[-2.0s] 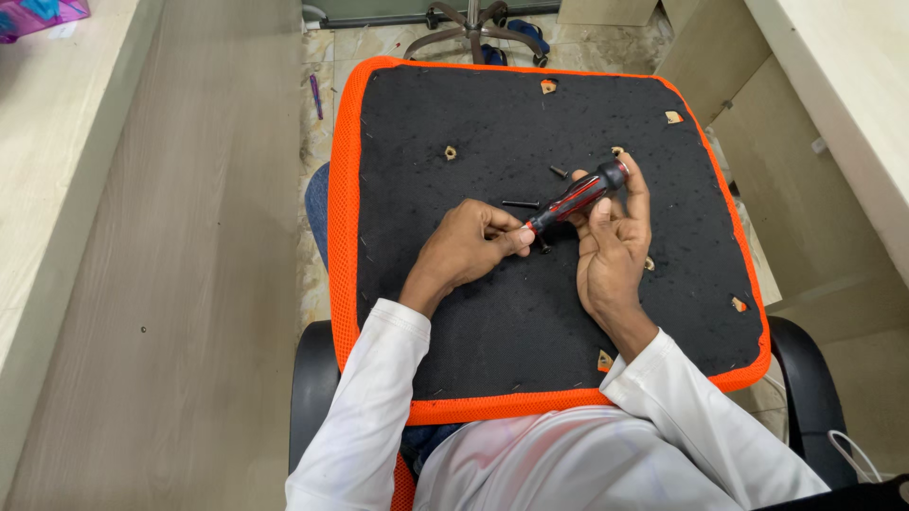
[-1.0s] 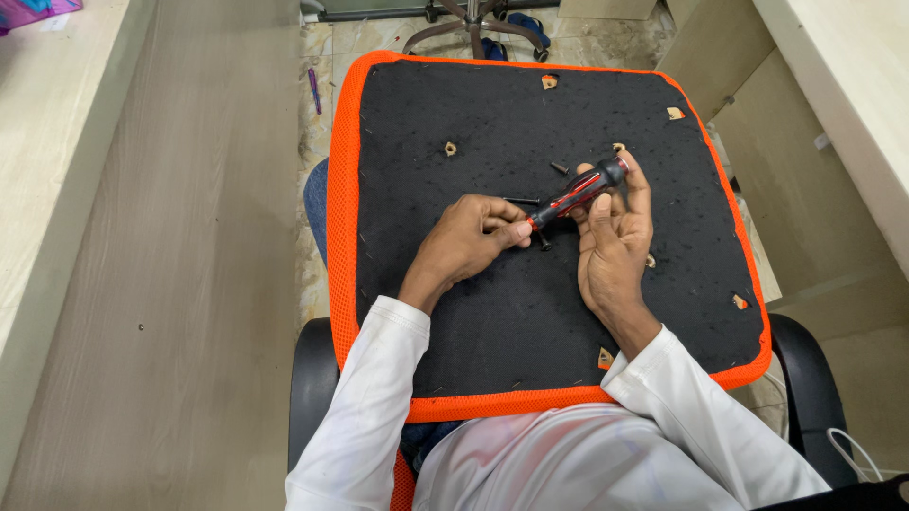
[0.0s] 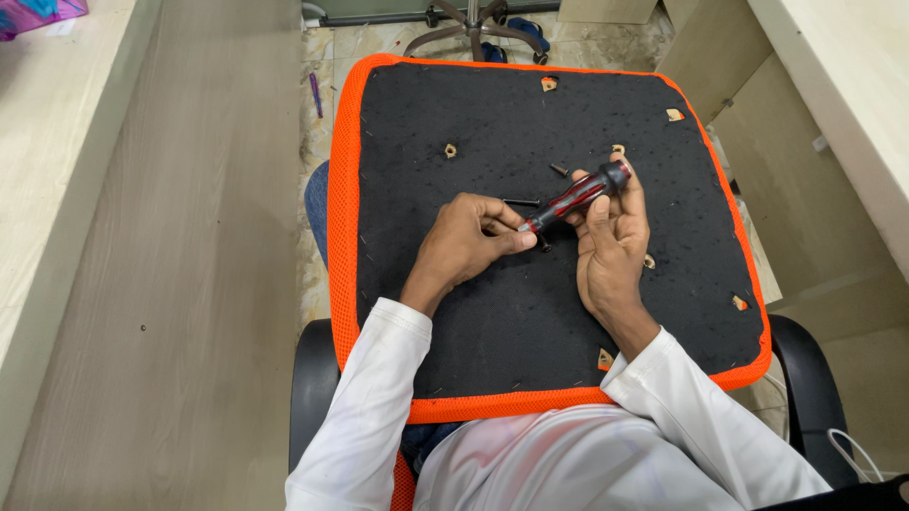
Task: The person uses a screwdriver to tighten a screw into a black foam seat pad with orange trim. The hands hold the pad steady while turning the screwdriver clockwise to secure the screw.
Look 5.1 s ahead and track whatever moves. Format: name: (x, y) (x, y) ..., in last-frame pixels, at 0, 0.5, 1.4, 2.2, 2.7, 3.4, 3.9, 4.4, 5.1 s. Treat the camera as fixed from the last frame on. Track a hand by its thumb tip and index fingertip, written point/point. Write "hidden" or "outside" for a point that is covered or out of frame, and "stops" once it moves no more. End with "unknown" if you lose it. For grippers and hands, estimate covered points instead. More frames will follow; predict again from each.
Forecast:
red and black screwdriver: (571, 200) (576, 209) (583, 194) (634, 149) (663, 172) (669, 174) (641, 168) (551, 140) (541, 152)
left hand: (531, 244)/(525, 232) (536, 250)/(527, 239) (545, 229)/(521, 230) (548, 169)/(553, 166) (563, 271)/(550, 191) (544, 191)/(540, 183) (451, 149)/(459, 143) (455, 157)/(463, 145) (460, 159)/(465, 148)
right hand: (600, 194)/(614, 153) (572, 207)/(609, 154) (573, 200)/(632, 151) (621, 152)/(702, 110) (665, 163)/(724, 147) (672, 165)/(733, 157) (649, 161)/(694, 149) (551, 137)/(601, 114) (535, 162)/(600, 115)

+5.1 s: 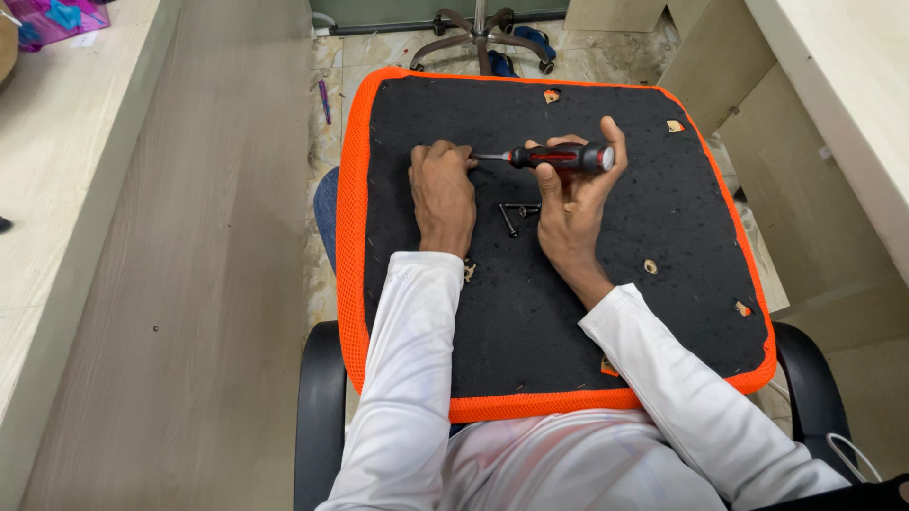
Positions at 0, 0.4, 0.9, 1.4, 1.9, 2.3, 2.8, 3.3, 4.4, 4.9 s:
red and black screwdriver: (547, 158) (537, 163) (522, 142) (501, 116) (499, 111) (515, 98) (516, 96) (520, 100) (531, 128) (543, 133)
left hand: (468, 164)/(473, 154) (475, 165)/(466, 153) (472, 157)/(464, 150) (464, 155)/(464, 141) (460, 156)/(460, 140) (459, 155)/(464, 140) (466, 153)/(464, 138) (463, 153)/(467, 139) (465, 159)/(468, 144) (464, 160)/(472, 149)
right hand: (540, 168)/(604, 122) (545, 178)/(595, 125) (506, 153)/(534, 127) (474, 132)/(486, 98) (481, 141)/(506, 104) (502, 110)/(567, 54) (501, 107)/(567, 53) (507, 113)/(573, 58) (522, 146)/(596, 101) (542, 138)/(605, 105)

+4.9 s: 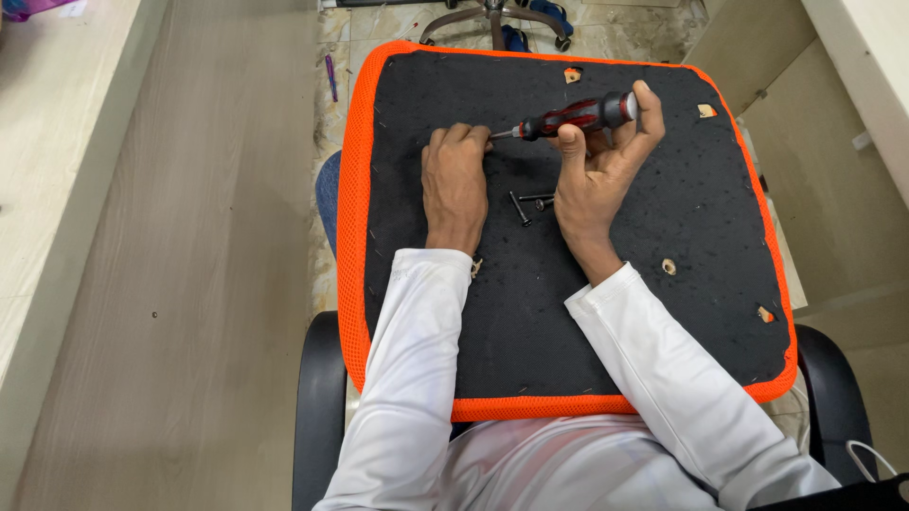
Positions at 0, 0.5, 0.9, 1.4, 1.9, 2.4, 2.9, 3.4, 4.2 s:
left hand: (475, 148)/(485, 136) (479, 149)/(488, 136) (485, 147)/(489, 134) (487, 145)/(500, 116) (521, 130)/(529, 116) (528, 130)/(530, 113) (518, 132)/(529, 115) (522, 134)/(530, 118) (524, 133)/(531, 124)
right hand: (563, 128)/(636, 92) (573, 130)/(640, 87) (588, 123)/(648, 94) (581, 125)/(647, 93) (586, 121)/(649, 85) (591, 123)/(656, 79) (598, 121)/(666, 91) (587, 121)/(651, 91) (590, 119)/(648, 89)

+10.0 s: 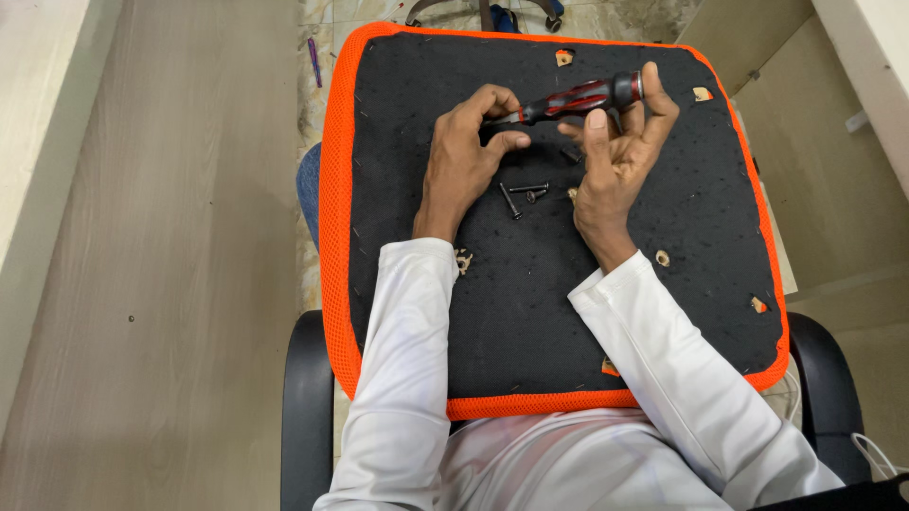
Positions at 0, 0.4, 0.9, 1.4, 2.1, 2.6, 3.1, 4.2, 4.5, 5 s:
left hand: (529, 137)/(517, 110) (520, 115)/(518, 112) (518, 119)/(515, 117) (528, 127)/(518, 114) (533, 137)/(524, 113) (524, 120)/(519, 120) (518, 115)/(517, 119) (524, 124)/(516, 115) (521, 115)/(517, 124) (529, 135)/(519, 121)
right hand: (594, 115)/(649, 78) (583, 113)/(645, 85) (592, 110)/(648, 79) (584, 115)/(646, 82) (577, 114)/(645, 84) (586, 114)/(649, 71) (592, 117)/(653, 71) (594, 106)/(648, 78) (588, 118)/(659, 73) (576, 120)/(640, 77)

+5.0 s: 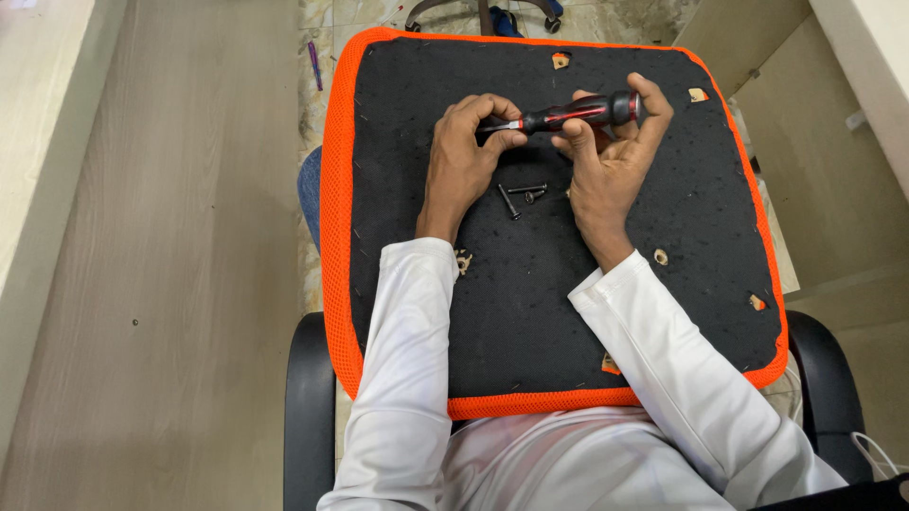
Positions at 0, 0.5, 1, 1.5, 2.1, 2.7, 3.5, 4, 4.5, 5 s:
left hand: (525, 136)/(515, 122) (536, 143)/(514, 120) (534, 127)/(518, 114) (519, 112)/(512, 116) (535, 133)/(519, 113) (536, 126)/(519, 111) (538, 136)/(520, 124) (539, 126)/(521, 116) (543, 133)/(525, 112) (536, 129)/(524, 112)
right hand: (570, 120)/(632, 78) (585, 112)/(643, 70) (589, 112)/(649, 69) (581, 118)/(644, 75) (581, 119)/(656, 71) (573, 117)/(641, 71) (567, 124)/(638, 76) (568, 120)/(630, 76) (573, 118)/(638, 71) (578, 122)/(645, 73)

